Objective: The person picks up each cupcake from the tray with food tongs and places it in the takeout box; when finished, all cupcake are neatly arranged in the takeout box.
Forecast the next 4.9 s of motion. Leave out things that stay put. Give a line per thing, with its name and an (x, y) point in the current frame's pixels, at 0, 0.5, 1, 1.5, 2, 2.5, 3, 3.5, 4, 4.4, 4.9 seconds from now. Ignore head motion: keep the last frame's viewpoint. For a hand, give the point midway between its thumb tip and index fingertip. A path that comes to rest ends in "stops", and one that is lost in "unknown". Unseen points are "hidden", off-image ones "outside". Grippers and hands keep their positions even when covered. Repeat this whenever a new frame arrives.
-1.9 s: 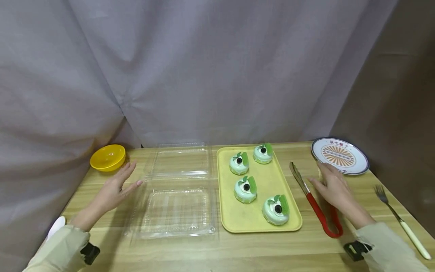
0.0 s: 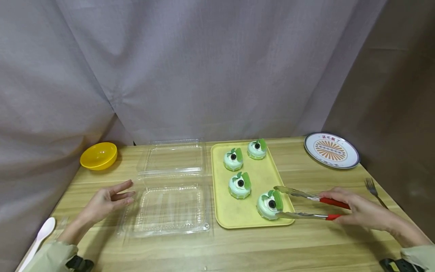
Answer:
red-handled metal tongs: (321, 207) (316, 209) (319, 210) (259, 196) (196, 205) (187, 204) (183, 209) (184, 211) (198, 203) (274, 180) (285, 189)
green cupcake: (270, 205) (270, 205) (274, 199) (213, 188) (153, 204) (148, 206) (147, 212) (147, 215) stops
right hand: (330, 207) (321, 209) (326, 210) (267, 196) (207, 201) (199, 202) (194, 206) (195, 209) (208, 199) (280, 181) (293, 188)

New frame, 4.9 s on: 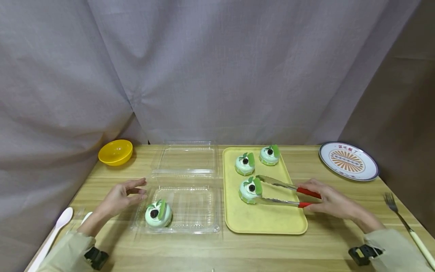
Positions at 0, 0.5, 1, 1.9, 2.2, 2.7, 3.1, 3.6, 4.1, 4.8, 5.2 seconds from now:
red-handled metal tongs: (297, 196) (292, 199) (278, 189) (214, 194) (211, 194) (208, 196) (207, 197) (211, 196) stops
green cupcake: (250, 190) (251, 190) (235, 174) (177, 192) stops
right hand: (305, 196) (300, 198) (285, 190) (224, 192) (221, 193) (219, 194) (218, 194) (221, 195) stops

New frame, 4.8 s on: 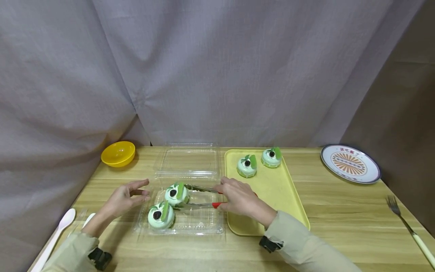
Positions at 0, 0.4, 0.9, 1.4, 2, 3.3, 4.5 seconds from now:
red-handled metal tongs: (212, 198) (213, 198) (276, 179) (290, 180) (282, 176) (230, 210) (232, 195)
green cupcake: (247, 165) (247, 165) (247, 165) (247, 165) (247, 165) (190, 210) (192, 217)
right hand: (224, 198) (226, 197) (283, 178) (299, 179) (290, 175) (241, 209) (243, 194)

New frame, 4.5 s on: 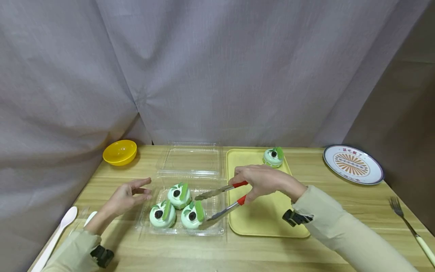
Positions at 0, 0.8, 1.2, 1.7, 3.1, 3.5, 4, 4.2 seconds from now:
red-handled metal tongs: (234, 195) (230, 200) (229, 208) (235, 203) (309, 168) (305, 172) stops
right hand: (245, 194) (239, 200) (240, 207) (246, 201) (317, 168) (313, 171) stops

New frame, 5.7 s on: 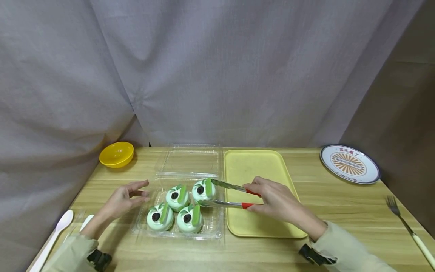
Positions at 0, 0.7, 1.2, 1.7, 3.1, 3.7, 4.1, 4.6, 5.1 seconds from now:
red-handled metal tongs: (243, 198) (233, 199) (230, 198) (230, 197) (232, 195) (227, 202) (227, 201) (229, 200) (233, 199)
right hand: (253, 198) (245, 199) (244, 200) (243, 198) (249, 198) (244, 207) (245, 207) (247, 206) (249, 203)

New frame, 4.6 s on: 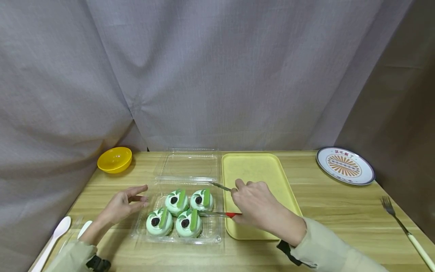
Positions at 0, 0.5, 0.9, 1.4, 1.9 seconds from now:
red-handled metal tongs: (228, 203) (232, 202) (237, 203) (299, 175) (321, 196)
right hand: (246, 209) (248, 206) (252, 205) (305, 178) (330, 195)

